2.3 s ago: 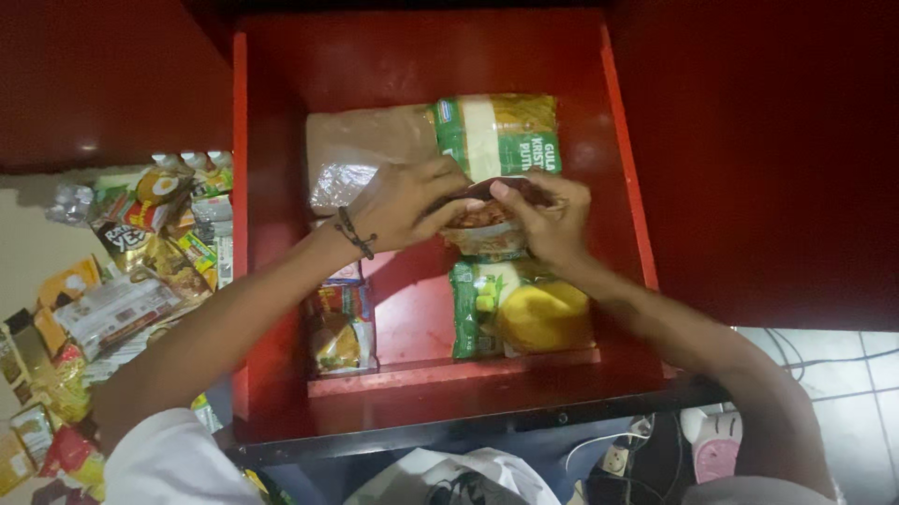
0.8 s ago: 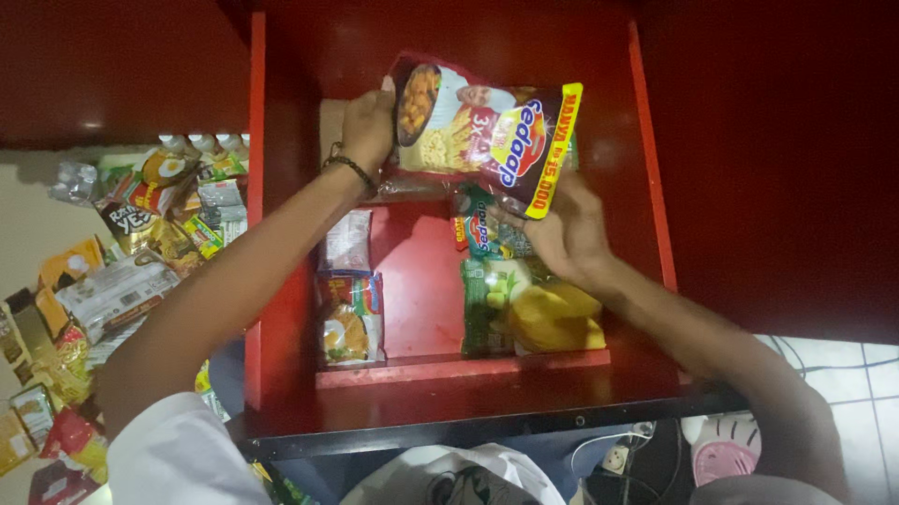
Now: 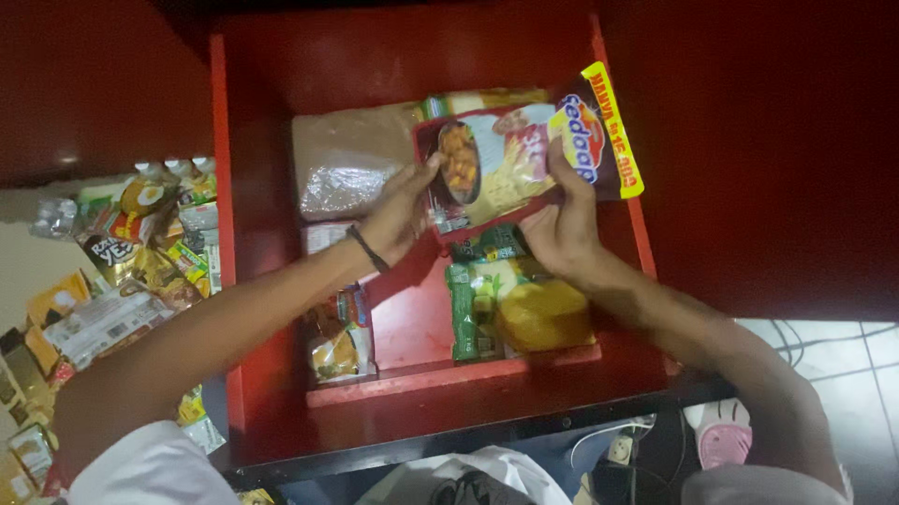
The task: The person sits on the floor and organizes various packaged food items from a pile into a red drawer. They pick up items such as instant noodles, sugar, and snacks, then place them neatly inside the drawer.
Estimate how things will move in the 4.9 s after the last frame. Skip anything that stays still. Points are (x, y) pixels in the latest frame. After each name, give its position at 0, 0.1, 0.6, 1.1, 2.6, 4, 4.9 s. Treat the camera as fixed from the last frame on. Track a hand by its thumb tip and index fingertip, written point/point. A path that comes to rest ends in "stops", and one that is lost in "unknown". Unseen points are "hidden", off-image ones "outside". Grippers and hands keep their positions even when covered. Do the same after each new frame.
dark red Sedaap pouch with yellow top strip: (517, 159) (515, 169) (482, 227) (453, 174) (454, 189) (406, 273) (407, 300)
left hand: (435, 160)/(453, 165) (445, 172)/(453, 164) (476, 199)/(491, 206) (441, 168)/(446, 142) (404, 131)/(400, 160) (374, 156)/(358, 156) (367, 162)/(349, 159)
right hand: (564, 143)/(527, 132) (569, 140)/(524, 132) (506, 179)/(472, 179) (484, 180)/(484, 173) (503, 199)/(512, 171) (387, 231)/(370, 215) (383, 319)/(370, 273)

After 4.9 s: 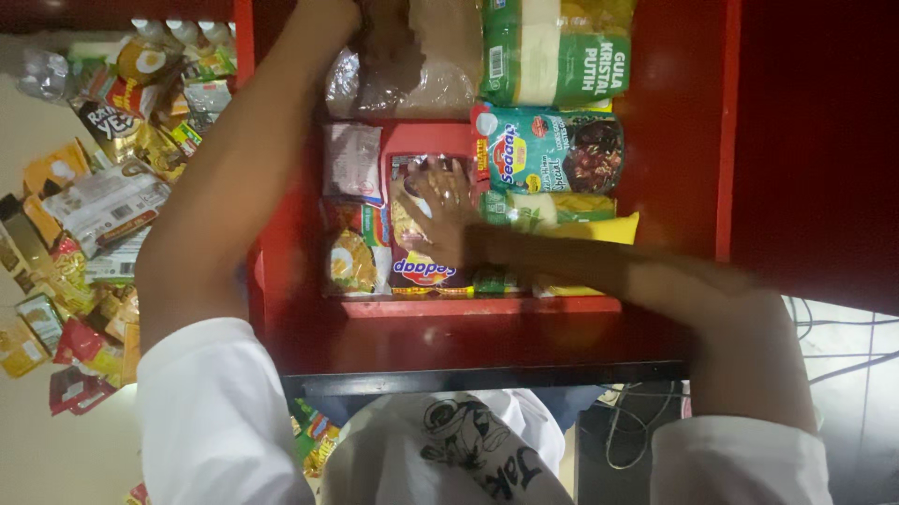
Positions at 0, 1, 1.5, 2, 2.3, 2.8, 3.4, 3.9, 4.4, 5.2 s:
dark red Sedaap pouch with yellow top strip: (431, 224) (427, 224) (429, 221) (428, 218) (429, 223) (429, 229) (415, 212) (400, 178) (541, 143) (561, 147)
left hand: (408, 48)/(385, 40) (414, 56)/(389, 47) (462, 123)/(442, 126) (469, 115)/(453, 128) (464, 118)/(442, 124) (436, 127)/(409, 115) (423, 103)/(395, 80) (398, 71)/(367, 46) (413, 72)/(384, 57) (479, 171)/(470, 174)
right hand: (403, 241)/(395, 188) (414, 250)/(409, 224) (540, 140)/(527, 123) (460, 171)/(469, 156) (467, 176)/(464, 163) (469, 221)/(430, 201) (412, 209)/(407, 176) (398, 183)/(389, 129) (523, 165)/(499, 148) (593, 126)/(587, 107)

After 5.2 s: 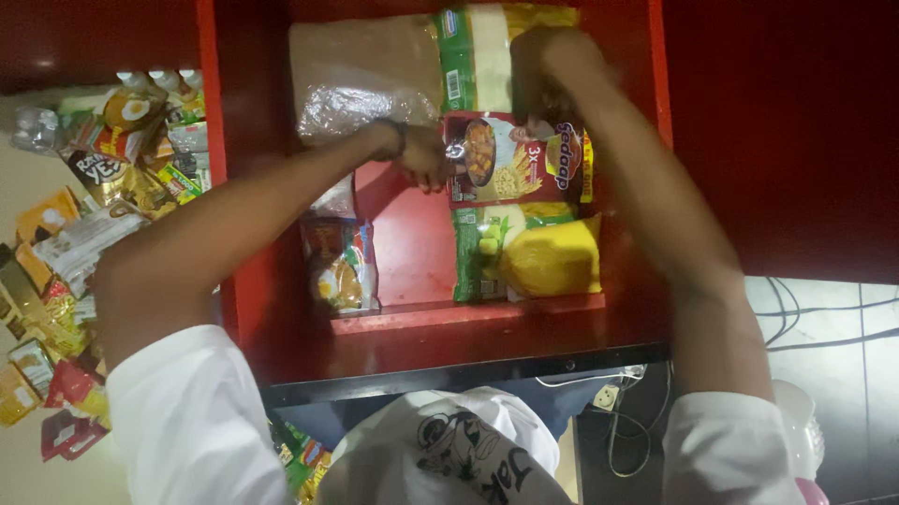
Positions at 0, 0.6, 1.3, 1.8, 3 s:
left hand: (444, 187)/(438, 192) (495, 153)/(486, 136) (540, 178)/(565, 145) (540, 182)/(565, 147) (548, 185)/(572, 140)
right hand: (540, 136)/(534, 120) (552, 92)/(551, 74) (526, 64)/(527, 51) (529, 73)/(528, 44) (525, 64)/(529, 39)

